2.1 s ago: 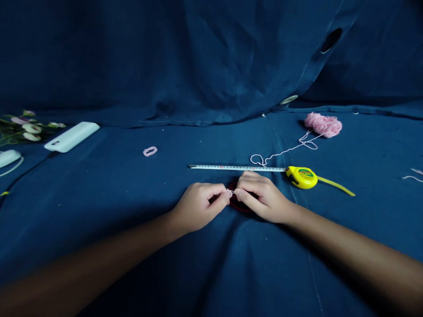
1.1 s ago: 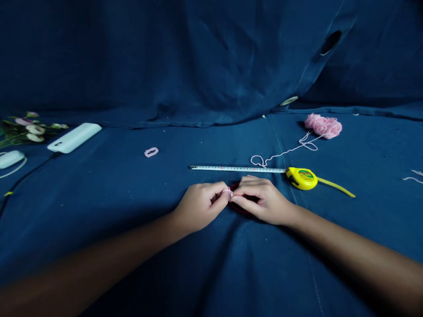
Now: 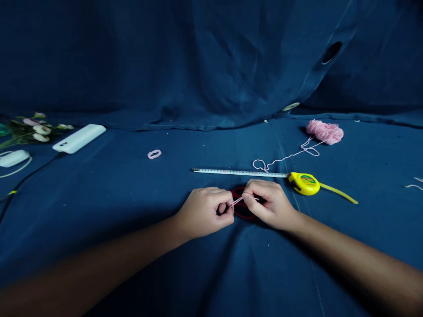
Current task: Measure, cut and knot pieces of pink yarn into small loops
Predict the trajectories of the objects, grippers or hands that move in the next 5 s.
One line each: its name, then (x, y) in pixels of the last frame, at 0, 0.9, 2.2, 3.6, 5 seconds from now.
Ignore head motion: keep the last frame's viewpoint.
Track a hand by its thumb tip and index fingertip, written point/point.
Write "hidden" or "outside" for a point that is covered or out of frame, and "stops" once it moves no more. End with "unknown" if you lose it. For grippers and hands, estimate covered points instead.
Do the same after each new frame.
left hand: (227, 209)/(226, 212) (233, 203)/(233, 203) (227, 197)/(226, 202) (231, 206)/(229, 210) (233, 202)/(234, 204)
right hand: (244, 196)/(249, 205) (238, 204)/(240, 210) (235, 207)/(239, 214) (241, 201)/(238, 208) (241, 199)/(239, 208)

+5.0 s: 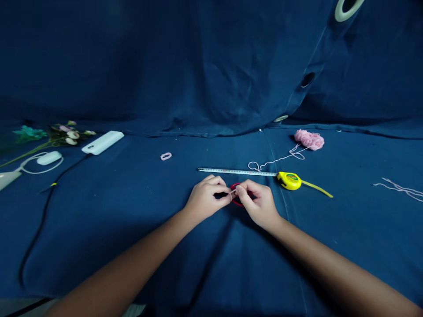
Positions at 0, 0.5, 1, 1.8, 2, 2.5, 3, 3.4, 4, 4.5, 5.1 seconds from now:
short piece of pink yarn: (233, 192) (228, 190) (227, 192) (228, 193) (227, 193) (224, 205) (227, 200) (229, 197) (224, 194) (220, 195) (233, 207)
left hand: (231, 194)/(232, 196) (231, 191)/(233, 190) (231, 193)/(234, 190) (225, 189)/(227, 191) (226, 190)/(228, 193) (229, 200)/(226, 207) (227, 199)/(232, 203) (235, 200)/(237, 197) (229, 194)/(232, 192) (227, 197)/(233, 199) (243, 217)/(245, 210)
right hand: (237, 189)/(235, 196) (239, 191)/(240, 199) (235, 195)/(240, 204) (233, 198)/(234, 204) (231, 203)/(232, 207) (225, 211)/(226, 213) (232, 211)/(219, 205) (235, 196)/(232, 200) (229, 204)/(232, 213) (229, 201)/(222, 198) (228, 206)/(222, 206)

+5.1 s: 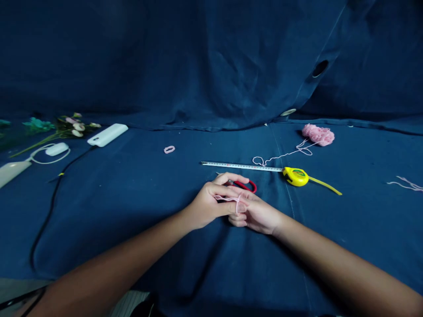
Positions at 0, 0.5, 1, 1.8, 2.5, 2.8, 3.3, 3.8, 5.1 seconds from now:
short piece of pink yarn: (236, 201) (237, 203) (228, 198) (225, 187) (228, 192) (227, 192) (226, 189) (223, 186) (232, 191)
left hand: (245, 210)/(249, 204) (245, 211)/(247, 206) (237, 196)/(240, 195) (228, 181)/(234, 183) (235, 194)/(239, 196) (234, 194)/(236, 200) (232, 190)/(237, 194) (230, 186)/(233, 189) (234, 192)/(235, 191)
right hand: (230, 199)/(224, 199) (230, 204)/(218, 204) (228, 196)/(229, 203) (229, 194)/(223, 203) (231, 196)/(236, 209) (230, 193)/(223, 207) (227, 194)/(224, 209) (230, 192)/(223, 196) (240, 190)/(240, 202)

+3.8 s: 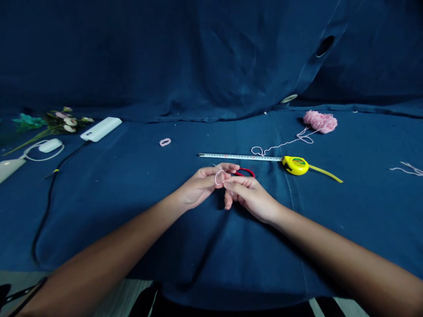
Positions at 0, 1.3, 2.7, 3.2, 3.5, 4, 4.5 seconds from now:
short piece of pink yarn: (219, 177) (230, 182) (228, 192) (229, 176) (229, 176) (224, 187) (226, 182)
left hand: (226, 176)/(229, 180) (231, 183)/(232, 182) (233, 187)/(234, 189) (230, 175)/(233, 173) (226, 173)/(229, 173) (232, 178)/(235, 176) (229, 181)/(237, 181)
right hand: (226, 183)/(220, 187) (237, 180)/(238, 192) (239, 179)/(236, 192) (230, 184)/(231, 188) (235, 181)/(233, 191) (225, 187)/(216, 198) (226, 191)/(220, 187)

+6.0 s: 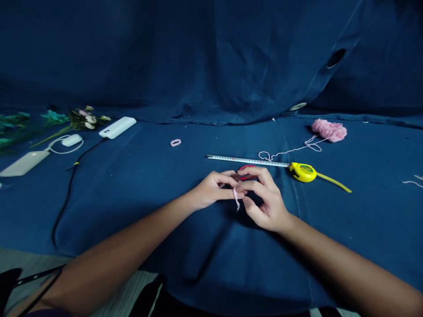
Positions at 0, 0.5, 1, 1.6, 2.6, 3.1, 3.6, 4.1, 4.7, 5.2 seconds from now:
short piece of pink yarn: (236, 197) (234, 196) (230, 194) (234, 194) (240, 197) (239, 197) (230, 179) (234, 188) stops
left hand: (244, 197)/(243, 194) (243, 197)/(243, 194) (243, 200)/(245, 196) (242, 199)/(242, 197) (248, 208)/(251, 200) (246, 206)/(249, 200) (237, 177)/(237, 188) (242, 189)/(244, 190) (241, 182)/(235, 196) (241, 182)/(248, 184)
right hand: (246, 198)/(238, 194) (244, 199)/(240, 194) (245, 201)/(235, 194) (242, 202)/(231, 192) (231, 204)/(223, 196) (234, 197)/(233, 206) (233, 190)/(229, 199) (230, 198)/(229, 195) (233, 188)/(228, 197) (234, 190)/(229, 197)

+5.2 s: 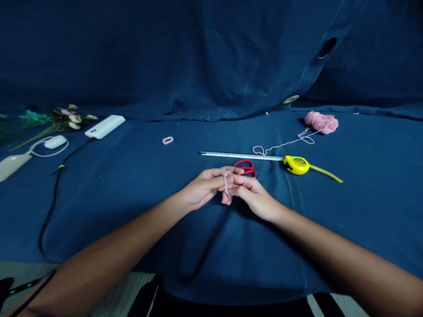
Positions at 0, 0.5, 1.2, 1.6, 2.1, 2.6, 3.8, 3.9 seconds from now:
left hand: (234, 179)/(241, 180) (233, 177)/(242, 176) (229, 174)/(235, 180) (230, 176)/(233, 177) (235, 185)/(237, 182) (235, 187)/(235, 188) (235, 190)/(236, 189) (237, 192)/(237, 191)
right hand: (227, 187)/(223, 194) (226, 185)/(220, 192) (228, 182)/(223, 191) (231, 184)/(229, 195) (240, 183)/(241, 193) (238, 184)/(240, 195) (235, 192)/(224, 185) (233, 193)/(224, 188)

